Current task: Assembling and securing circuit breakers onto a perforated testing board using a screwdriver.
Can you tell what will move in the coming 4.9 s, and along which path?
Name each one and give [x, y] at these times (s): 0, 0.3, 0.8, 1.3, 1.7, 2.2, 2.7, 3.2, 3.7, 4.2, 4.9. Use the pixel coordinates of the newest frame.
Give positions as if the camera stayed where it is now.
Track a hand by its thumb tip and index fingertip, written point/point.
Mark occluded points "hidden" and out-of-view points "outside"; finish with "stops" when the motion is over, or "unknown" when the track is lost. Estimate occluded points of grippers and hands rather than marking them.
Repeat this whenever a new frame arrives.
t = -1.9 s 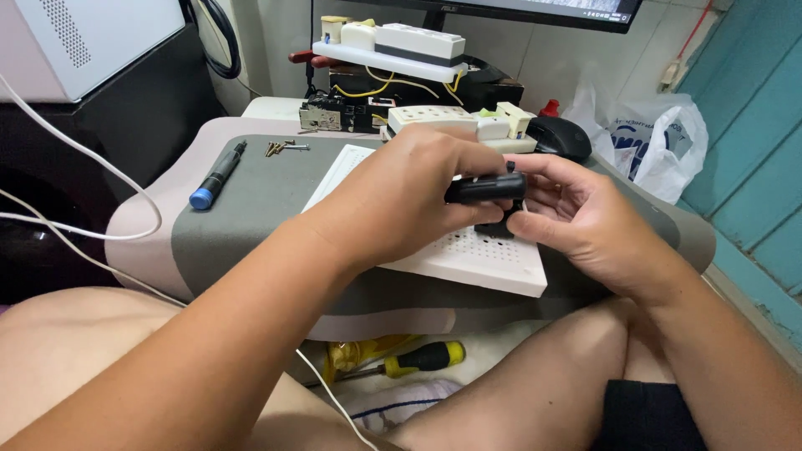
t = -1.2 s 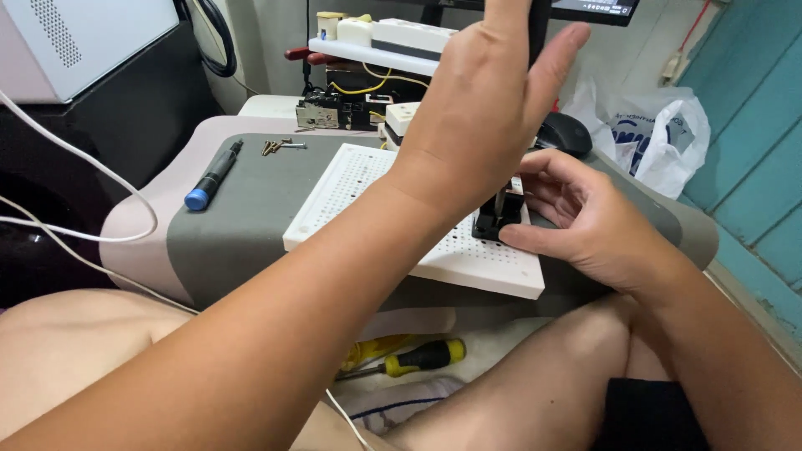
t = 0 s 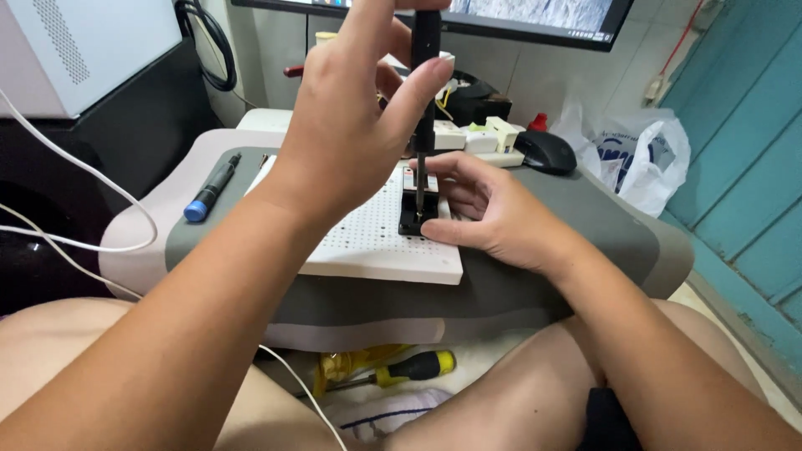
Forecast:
black-handled screwdriver: [425, 106] [412, 112] [411, 112] [416, 117] [413, 118] [404, 115] [405, 117] [420, 124] [431, 138] [421, 139] [429, 142]
left hand: [436, 63]/[424, 21] [415, 60]/[414, 7] [416, 64]/[418, 3] [422, 70]/[444, 15] [421, 72]/[435, 11] [389, 70]/[417, 8] [385, 68]/[423, 15] [486, 75]/[423, 94] [450, 91]/[491, 84] [480, 82]/[467, 58] outside/[516, 4]
right hand: [425, 230]/[416, 171] [423, 230]/[417, 170] [418, 230]/[411, 170] [413, 222]/[417, 179] [404, 220]/[418, 181] [406, 224]/[413, 178] [406, 222]/[410, 176] [409, 225]/[420, 184] [410, 225]/[414, 179] [411, 224]/[422, 182] [414, 231]/[424, 185]

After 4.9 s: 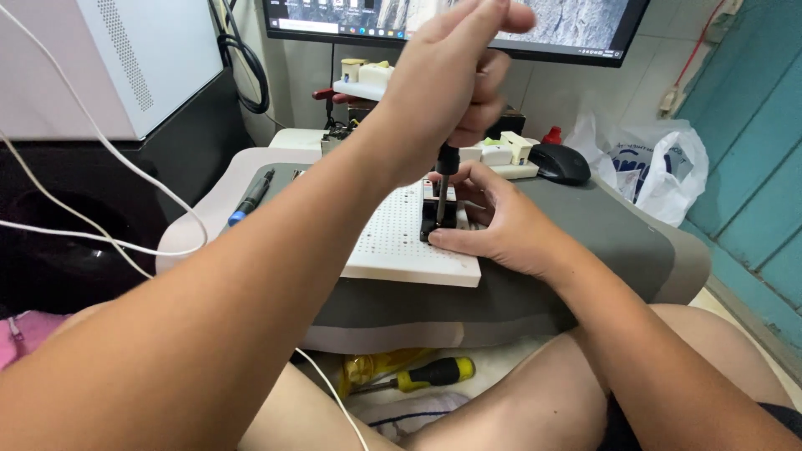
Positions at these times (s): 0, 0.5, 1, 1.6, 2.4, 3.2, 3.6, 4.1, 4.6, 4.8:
black-handled screwdriver: [447, 155] [453, 154] [441, 151] hidden hidden hidden hidden hidden hidden [440, 196]
left hand: [495, 13]/[523, 34] [491, 10]/[479, 77] [466, 26]/[460, 75] [448, 26]/[462, 81] [462, 39]/[460, 80] [458, 18]/[472, 90] [470, 22]/[466, 88] [453, 29]/[455, 83] [498, 32]/[470, 93] [480, 31]/[454, 86]
right hand: [433, 236]/[443, 194] [433, 232]/[441, 191] [432, 232]/[441, 192] [434, 229]/[435, 177] [435, 232]/[437, 178] [441, 229]/[443, 190] [436, 230]/[444, 190] [433, 231]/[435, 180] [434, 230]/[443, 194] [432, 231]/[436, 182]

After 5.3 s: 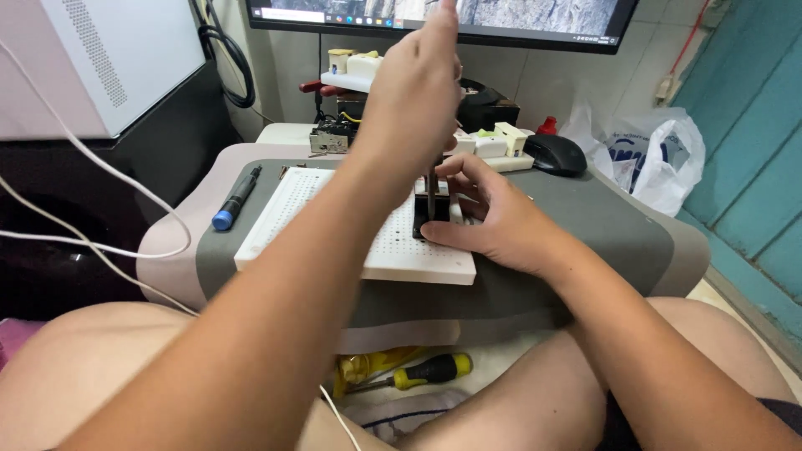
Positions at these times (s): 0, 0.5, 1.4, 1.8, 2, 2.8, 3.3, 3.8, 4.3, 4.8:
black-handled screwdriver: [432, 175] [435, 185] [439, 203] [439, 202] [439, 203] [437, 205] [438, 199] [442, 172] [437, 202] [437, 208]
left hand: [445, 10]/[436, 77] [472, 19]/[464, 78] [499, 10]/[473, 81] [492, 20]/[479, 82] [458, 3]/[475, 74] [486, 15]/[465, 83] [496, 22]/[472, 102] [482, 22]/[455, 84] [482, 31]/[459, 88] [485, 28]/[454, 94]
right hand: [426, 231]/[434, 188] [429, 229]/[434, 181] [429, 230]/[436, 182] [428, 229]/[431, 170] [433, 230]/[441, 195] [430, 231]/[431, 174] stops

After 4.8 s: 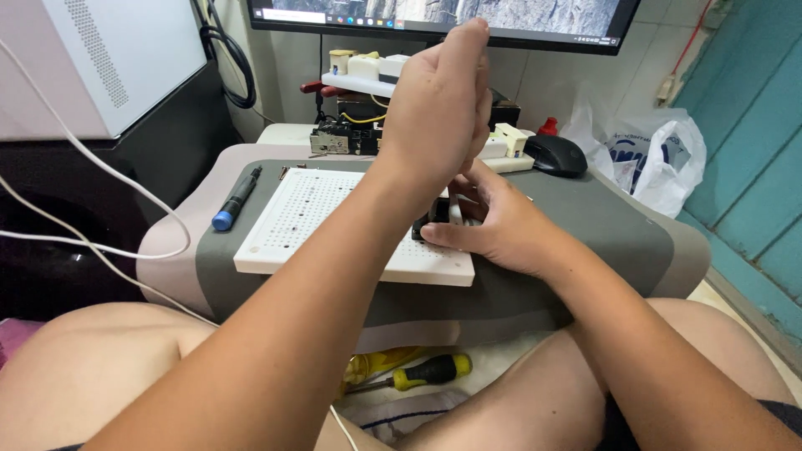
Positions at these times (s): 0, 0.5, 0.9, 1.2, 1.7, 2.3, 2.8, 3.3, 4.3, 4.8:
black-handled screwdriver: [434, 209] [377, 42] [357, 319] [331, 345] [288, 235] [315, 210] [375, 185] [380, 33] [422, 125] [417, 131]
white perforated board: [361, 224] [361, 224] [367, 225] [355, 204] [430, 184] [512, 227] [469, 234] stops
black circuit breaker: [432, 213] [432, 208] [451, 200] [438, 193] [421, 179] [434, 196] [415, 200] [411, 203] stops
left hand: [481, 30]/[451, 95] outside/[407, 76] [413, 285]/[405, 344] [360, 235]/[360, 246] [351, 155]/[341, 171] [400, 121]/[387, 160] [419, 227]/[411, 177] [392, 16]/[409, 28] [451, 63]/[423, 69] [437, 67]/[413, 68]
right hand: [425, 231]/[429, 171] [424, 231]/[427, 185] [433, 223]/[440, 178] [420, 219]/[445, 163] [525, 149]/[491, 149] [570, 227]/[558, 211] [440, 283]/[435, 314] [402, 219]/[396, 167] [402, 219]/[398, 176] [403, 220]/[398, 174]

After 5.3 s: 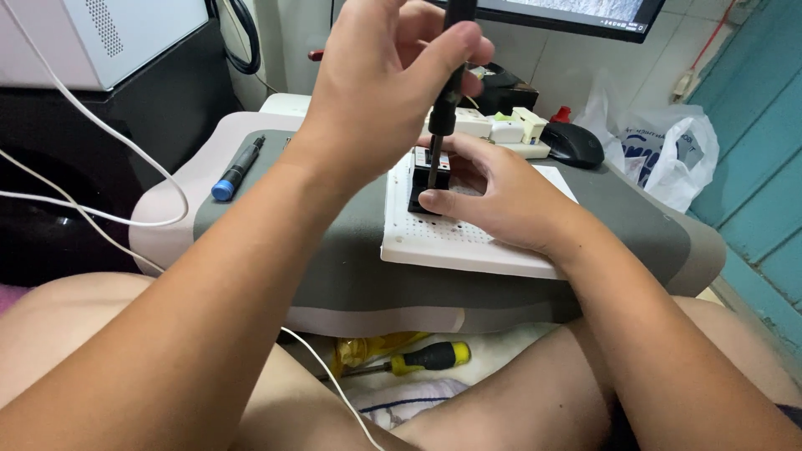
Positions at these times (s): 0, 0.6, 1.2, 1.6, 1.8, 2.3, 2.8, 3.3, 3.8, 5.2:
left hand: [472, 32]/[445, 30] [483, 26]/[463, 26] [487, 35]/outside [459, 28]/outside [491, 41]/outside [502, 44]/[502, 1] [493, 45]/outside [487, 47]/outside [480, 44]/outside [484, 56]/outside

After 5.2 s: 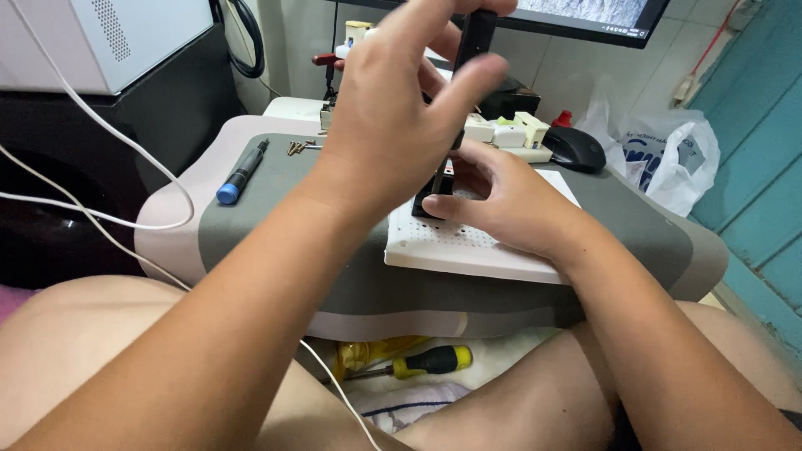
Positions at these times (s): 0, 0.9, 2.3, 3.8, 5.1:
black-handled screwdriver: [460, 105] [455, 104] [450, 105] [444, 15] [335, 169]
left hand: [489, 66]/[502, 9] [485, 70]/[499, 10] [478, 51]/[502, 6] [476, 26]/[440, 33] [355, 101]/[340, 103]
right hand: [423, 201]/[420, 163] [425, 204]/[419, 154] [425, 205]/[420, 155] [425, 206]/[418, 172] [520, 93]/[515, 60]

